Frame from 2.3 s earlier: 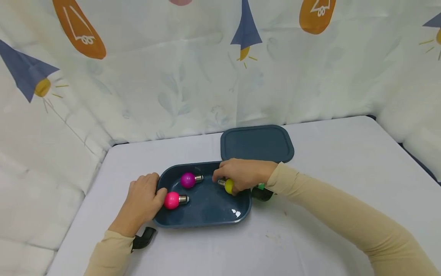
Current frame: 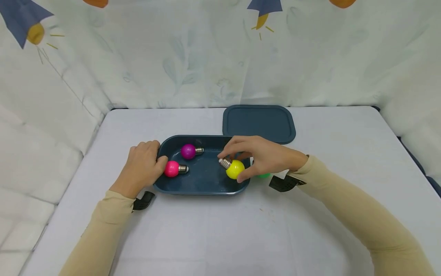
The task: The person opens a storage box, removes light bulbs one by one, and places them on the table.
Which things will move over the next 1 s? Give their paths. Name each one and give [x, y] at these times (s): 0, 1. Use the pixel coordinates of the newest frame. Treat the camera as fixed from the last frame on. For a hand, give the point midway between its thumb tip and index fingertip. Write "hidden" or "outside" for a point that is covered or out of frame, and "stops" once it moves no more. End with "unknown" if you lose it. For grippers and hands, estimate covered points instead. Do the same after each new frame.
yellow light bulb: [234, 169] [275, 159]
right hand: [221, 172] [267, 158]

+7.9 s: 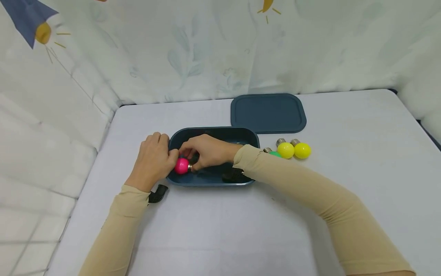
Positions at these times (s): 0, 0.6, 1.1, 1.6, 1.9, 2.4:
pink light bulb: [183, 166] [181, 172] [182, 175] [185, 176] [185, 176] [188, 175]
right hand: [177, 165] [176, 171] [176, 175] [178, 177] [179, 177] [183, 175]

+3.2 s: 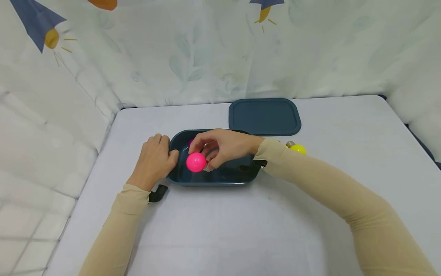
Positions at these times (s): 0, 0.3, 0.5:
pink light bulb: [197, 163] [202, 157] [211, 150]
right hand: [190, 163] [196, 156] [205, 150]

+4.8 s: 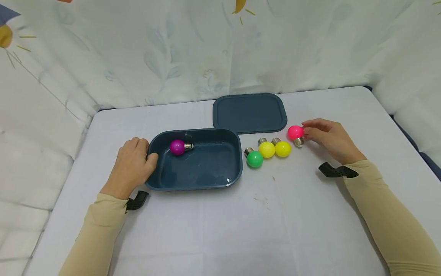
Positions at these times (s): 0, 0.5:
right hand: [299, 127] [310, 119]

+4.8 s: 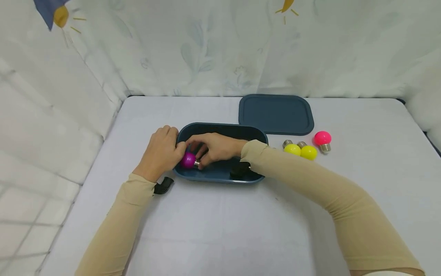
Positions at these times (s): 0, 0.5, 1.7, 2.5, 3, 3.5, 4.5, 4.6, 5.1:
purple light bulb: [189, 160] [188, 168] [191, 169] [200, 160] [211, 155] [231, 144] [300, 117] [307, 116] [333, 123]
right hand: [183, 157] [184, 165] [185, 169] [193, 158] [204, 152] [226, 141] [297, 116] [305, 115] [330, 121]

